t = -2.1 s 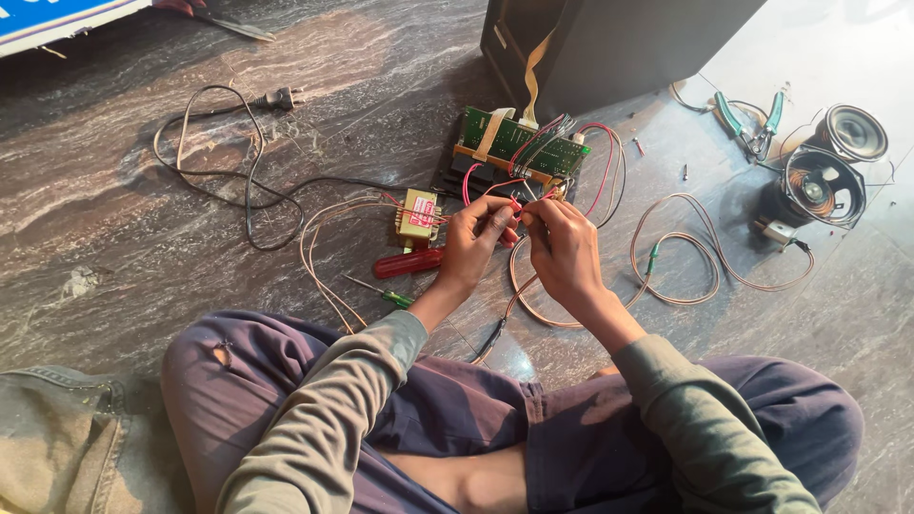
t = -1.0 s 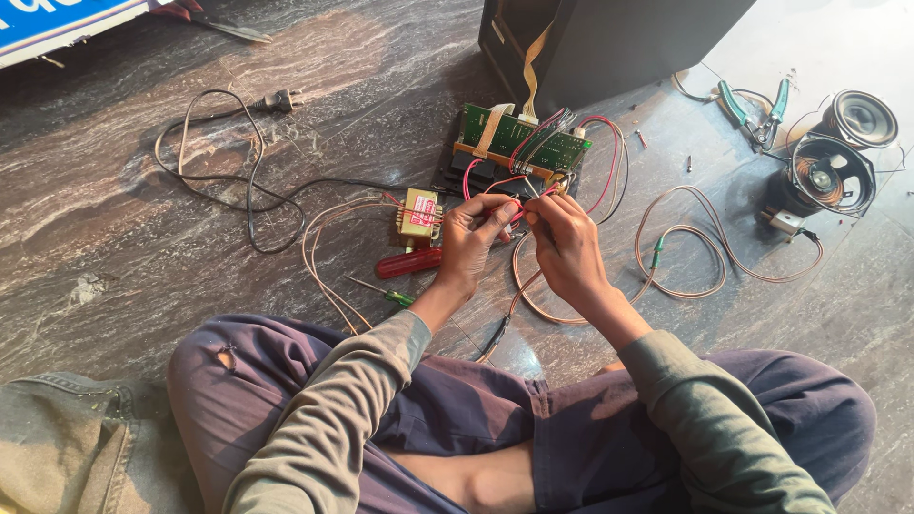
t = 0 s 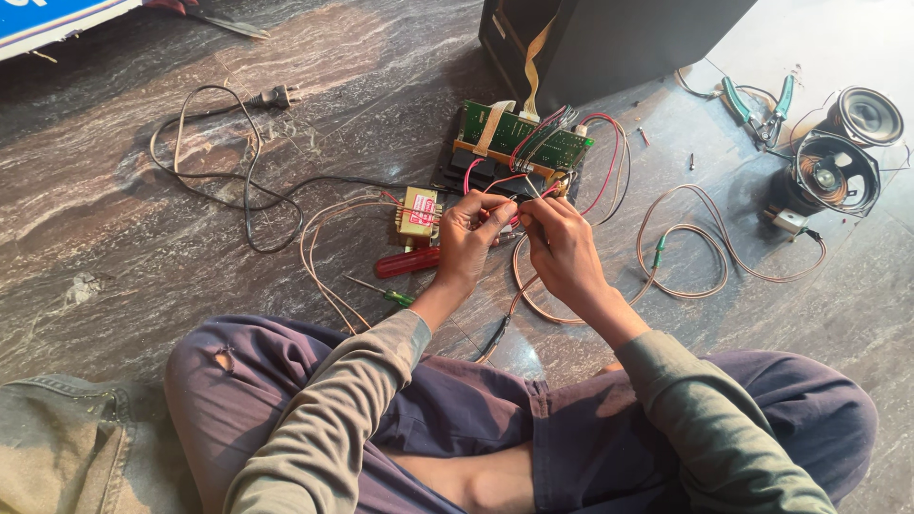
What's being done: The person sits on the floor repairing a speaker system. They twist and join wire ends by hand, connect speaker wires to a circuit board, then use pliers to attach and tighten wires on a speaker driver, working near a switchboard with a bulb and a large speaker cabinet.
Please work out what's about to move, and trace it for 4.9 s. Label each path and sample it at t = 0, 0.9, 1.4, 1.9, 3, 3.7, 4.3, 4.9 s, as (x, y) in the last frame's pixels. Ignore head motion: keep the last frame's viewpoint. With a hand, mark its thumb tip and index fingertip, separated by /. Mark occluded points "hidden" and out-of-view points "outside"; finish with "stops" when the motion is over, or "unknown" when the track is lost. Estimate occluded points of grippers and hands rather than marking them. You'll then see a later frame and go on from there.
red circuit board wire: (617, 154) (607, 158) (606, 158) (602, 160) (591, 164) (595, 162) stops
left hand: (512, 208)/(511, 209) (507, 212)/(508, 213) (505, 225)/(509, 217) (502, 242)/(507, 229) (496, 241)/(501, 230) (503, 241)/(504, 229) stops
right hand: (523, 219)/(522, 211) (518, 216)/(510, 195) (515, 226)/(522, 217) (513, 242)/(517, 236) (502, 244)/(501, 228) (511, 242)/(520, 237) (510, 247)/(527, 223) (508, 246)/(508, 231)

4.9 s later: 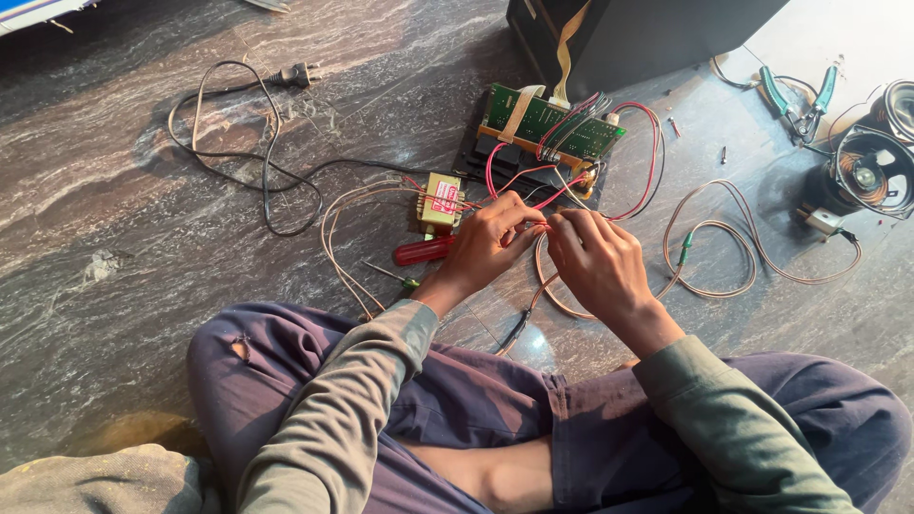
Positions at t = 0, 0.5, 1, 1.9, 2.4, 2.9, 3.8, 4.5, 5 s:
left hand: (546, 231)/(543, 221) (547, 226)/(545, 217) (548, 228)/(547, 216) (548, 225)/(546, 221) (541, 219)/(538, 215) (545, 231)/(542, 226) (549, 202)/(544, 225) (537, 196)/(543, 208) (540, 194)/(541, 212)
right hand: (551, 235)/(552, 219) (556, 234)/(555, 213) (558, 217)/(566, 219) (562, 219)/(565, 227) (552, 222)/(568, 203) (565, 236)/(556, 213) (551, 228)/(560, 223) (546, 240)/(555, 211) (546, 223)/(551, 210)

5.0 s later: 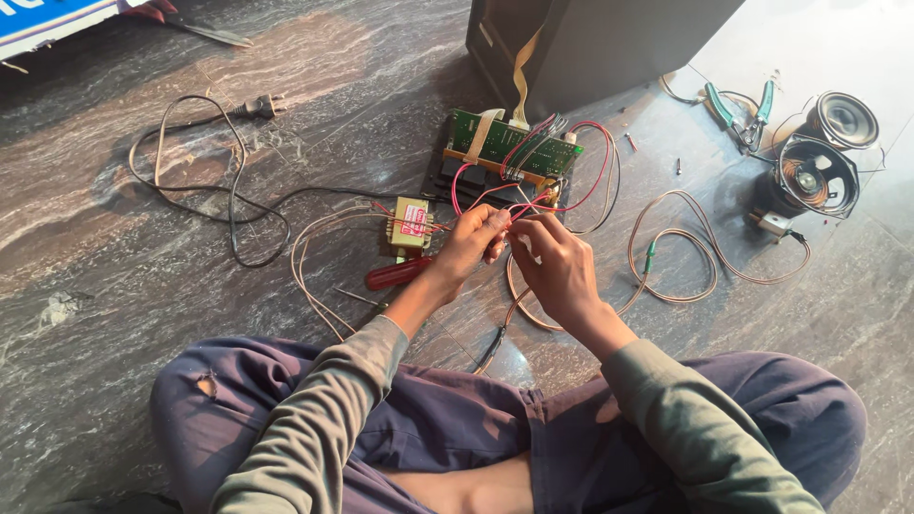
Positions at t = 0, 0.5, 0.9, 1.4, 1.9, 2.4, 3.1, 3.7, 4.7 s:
left hand: (505, 213)/(507, 230) (507, 212)/(519, 217) (507, 215)/(520, 212) (513, 218)/(532, 209) (517, 228)/(532, 216) (514, 226)/(525, 215) (511, 217)/(527, 220) (513, 218)/(527, 219) (502, 221)/(506, 208)
right hand: (510, 241)/(514, 228) (515, 230)/(518, 220) (518, 228)/(520, 217) (522, 228)/(527, 219) (526, 232)/(529, 232) (528, 232)/(530, 226) (528, 235)/(524, 220) (525, 228)/(532, 230) (551, 224)/(556, 201)

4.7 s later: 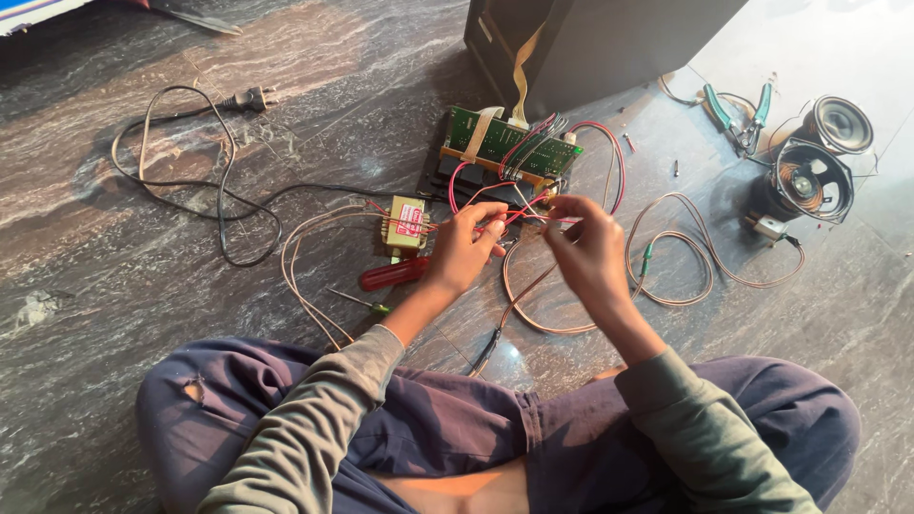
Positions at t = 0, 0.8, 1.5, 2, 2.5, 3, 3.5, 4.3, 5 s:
left hand: (499, 220)/(503, 207) (437, 162)/(434, 151) (473, 188)/(467, 225) (435, 163)/(434, 204) (466, 185)/(479, 204) (470, 208)/(468, 236) (479, 163)/(489, 182) outside (513, 426)/(514, 414)
right hand: (548, 225)/(555, 201) (593, 176)/(577, 205) (479, 263)/(489, 244) (484, 268)/(494, 245) (486, 265)/(509, 204) (476, 284)/(494, 247) (541, 198)/(534, 195) (727, 198)/(763, 140) (623, 205)/(626, 120)

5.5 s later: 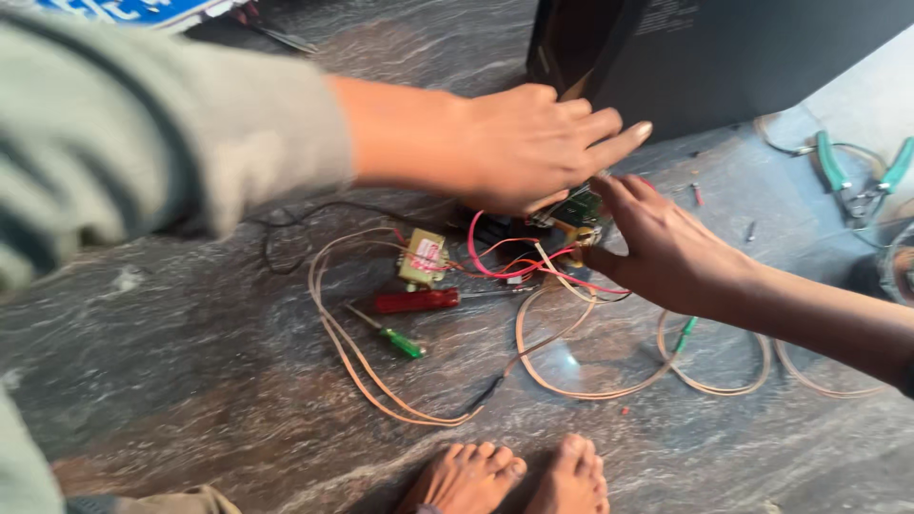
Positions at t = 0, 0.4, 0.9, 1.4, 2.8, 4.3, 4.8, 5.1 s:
left hand: (550, 201)/(619, 148) (695, 158)/(732, 94) (846, 381)/(834, 369) (598, 434)/(615, 418) (369, 197)/(348, 194) (528, 16)/(528, 14) (706, 150)/(727, 151) (748, 210)/(758, 206)
right hand: (576, 257)/(587, 175) (670, 207)/(732, 123) (855, 496)/(858, 427) (812, 465)/(815, 461) (602, 332)/(556, 299) (661, 265)/(692, 183) (836, 328)/(838, 257) (828, 368)/(841, 295)

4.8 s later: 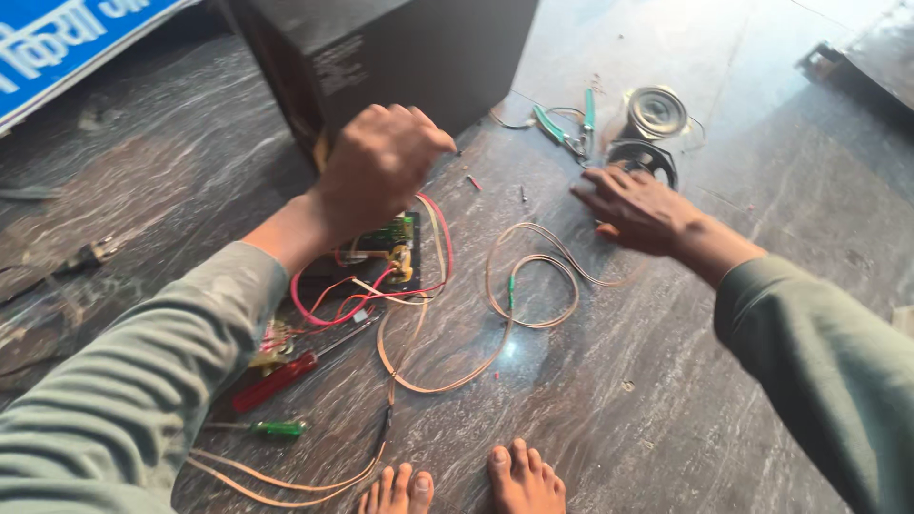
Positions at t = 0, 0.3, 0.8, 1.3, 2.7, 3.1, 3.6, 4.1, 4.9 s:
black speaker driver with copper centre: (641, 161) (641, 161) (632, 181) (651, 274) (613, 270) (616, 272) (619, 270) (608, 289) (611, 339)
green wire with taped end: (564, 110) (564, 110) (564, 110) (582, 184) (610, 102) (597, 126) (636, 143) (742, 239) (739, 259)
teal-handled pliers: (574, 134) (574, 134) (574, 134) (574, 134) (574, 134) (574, 134) (574, 134) (574, 134) (546, 133)
left hand: (427, 153)/(440, 149) (501, 181)/(506, 175) (542, 199)/(537, 199) (576, 246)/(570, 231) (653, 111)/(666, 111) (651, 141)/(648, 155) (683, 162)/(683, 167) (607, 256)/(614, 245) (654, 309)/(642, 304)
right hand: (598, 237)/(574, 188) (612, 266)/(592, 213) (609, 215)/(613, 216) (601, 311)/(624, 310) (637, 282)/(658, 265) (652, 283)/(660, 279) (660, 209)/(675, 190) (682, 251)/(670, 256) (521, 186)/(555, 132)

